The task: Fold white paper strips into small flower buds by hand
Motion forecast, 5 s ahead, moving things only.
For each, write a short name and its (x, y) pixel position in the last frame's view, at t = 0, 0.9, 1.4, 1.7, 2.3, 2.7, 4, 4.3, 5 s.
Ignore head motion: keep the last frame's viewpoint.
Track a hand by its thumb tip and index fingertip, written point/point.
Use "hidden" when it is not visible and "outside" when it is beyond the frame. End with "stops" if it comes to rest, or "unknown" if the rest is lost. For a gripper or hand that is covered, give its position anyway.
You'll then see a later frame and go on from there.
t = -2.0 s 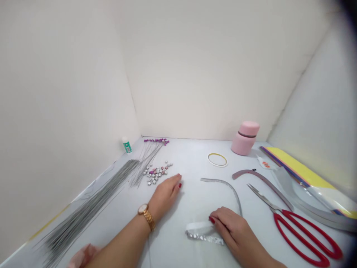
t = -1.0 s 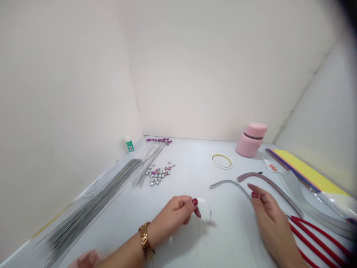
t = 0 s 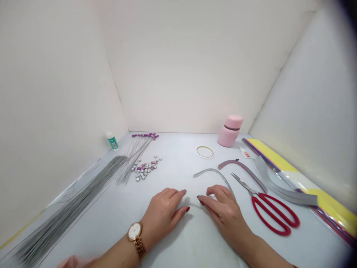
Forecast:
shiny silver-white paper strip: (193, 203) (197, 203) (198, 213) (198, 214) (196, 212) (197, 213) (187, 210) (196, 212) (192, 212)
left hand: (185, 207)/(187, 194) (182, 203)/(189, 197) (193, 212)/(203, 214) (199, 216)/(203, 225) (194, 203)/(197, 213) (193, 203)/(197, 211) (181, 191)/(180, 198) (182, 192)/(181, 198) (190, 205)/(190, 208)
right hand: (208, 200)/(199, 200) (200, 203)/(199, 209) (199, 208)/(200, 212) (200, 208)/(203, 213) (206, 199)/(202, 203) (206, 207)/(204, 212) (198, 228)/(190, 227) (203, 218)/(195, 220) (192, 223)/(202, 238)

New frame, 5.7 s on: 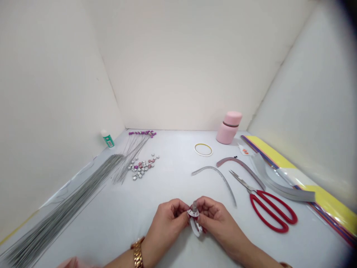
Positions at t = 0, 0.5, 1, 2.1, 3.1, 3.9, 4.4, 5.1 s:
shiny silver-white paper strip: (194, 220) (195, 221) (203, 205) (200, 200) (206, 186) (204, 185) (202, 179) (201, 181)
left hand: (192, 213)/(193, 218) (189, 212)/(191, 216) (192, 219)/(194, 236) (189, 215)/(192, 229) (197, 197)/(203, 200) (201, 197)/(200, 200) (195, 199)/(201, 197) (194, 198)/(197, 203)
right hand: (192, 213)/(194, 213) (196, 207)/(198, 216) (214, 185)/(209, 192) (197, 196)/(192, 204) (203, 187)/(202, 198) (199, 189)/(206, 200) stops

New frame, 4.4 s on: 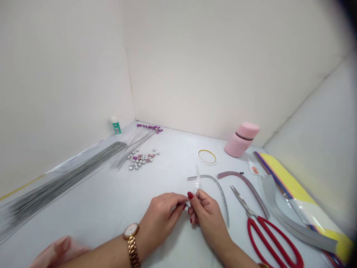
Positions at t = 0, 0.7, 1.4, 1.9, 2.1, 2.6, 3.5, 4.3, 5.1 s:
shiny silver-white paper strip: (196, 187) (195, 188) (196, 192) (197, 188) (196, 189) (199, 190) (184, 187) (184, 191) (189, 188)
left hand: (184, 205)/(190, 205) (182, 204)/(185, 210) (187, 205)/(192, 216) (184, 208)/(188, 214) (184, 204)/(191, 213) (192, 207)/(191, 210) (187, 199)/(187, 205) (186, 199)/(187, 201) (185, 205)/(185, 211)

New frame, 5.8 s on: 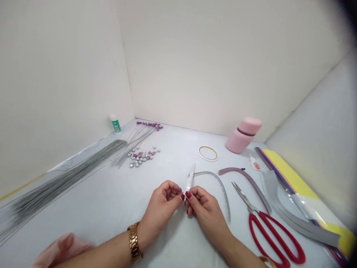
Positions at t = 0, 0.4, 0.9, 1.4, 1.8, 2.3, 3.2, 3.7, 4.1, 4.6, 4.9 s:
shiny silver-white paper strip: (189, 185) (186, 186) (189, 184) (192, 183) (189, 187) (189, 188) (183, 198) (183, 200) stops
left hand: (186, 194)/(181, 193) (185, 191)/(184, 200) (188, 192)/(186, 202) (188, 195)/(188, 201) (186, 195)/(185, 201) (184, 194)/(184, 191) (184, 192)/(184, 198) (185, 196)/(185, 197) (182, 192)/(181, 194) (182, 193)/(179, 196) (182, 190)/(179, 198)
right hand: (189, 192)/(188, 201) (191, 193)/(187, 194) (195, 198)/(187, 191) (193, 196)/(185, 194) (187, 198)/(180, 199) (187, 198)/(181, 201) (184, 199)/(183, 207) (185, 198)/(186, 211) (182, 203)/(180, 208) (183, 201)/(183, 198) (187, 196)/(186, 201)

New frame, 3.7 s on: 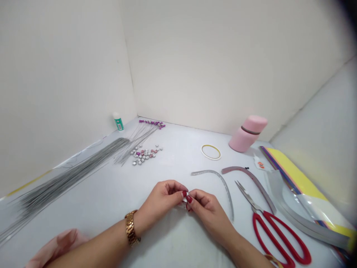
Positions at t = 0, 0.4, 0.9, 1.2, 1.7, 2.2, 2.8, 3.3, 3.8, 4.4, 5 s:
shiny silver-white paper strip: (186, 198) (185, 200) (186, 200) (186, 200) (185, 200) (184, 207) (185, 206) (184, 206) (183, 203) (185, 200) (190, 200)
left hand: (188, 194)/(188, 195) (185, 190)/(184, 192) (185, 191)/(182, 194) (185, 188)/(182, 196) (185, 191)/(182, 191) (185, 191)/(185, 188) (186, 192)/(187, 198) (186, 193)/(187, 198) (184, 191)/(186, 197) (184, 194)/(188, 197) (185, 198)/(192, 200)
right hand: (188, 196)/(189, 209) (185, 201)/(183, 206) (186, 199)/(186, 196) (190, 194)/(189, 199) (191, 193)/(189, 192) (186, 197)/(187, 206) (185, 199)/(185, 207) (187, 198)/(186, 206) (187, 197)/(187, 208) (187, 196)/(186, 208) (191, 194)/(186, 203)

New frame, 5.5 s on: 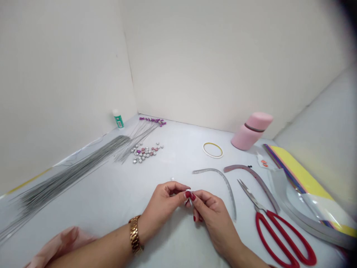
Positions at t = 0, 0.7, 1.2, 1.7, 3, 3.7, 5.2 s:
left hand: (193, 192)/(192, 194) (188, 190)/(191, 202) (184, 188)/(187, 197) (187, 196)/(193, 196) (184, 191)/(190, 193) (191, 191)/(192, 192) (189, 191)/(191, 196)

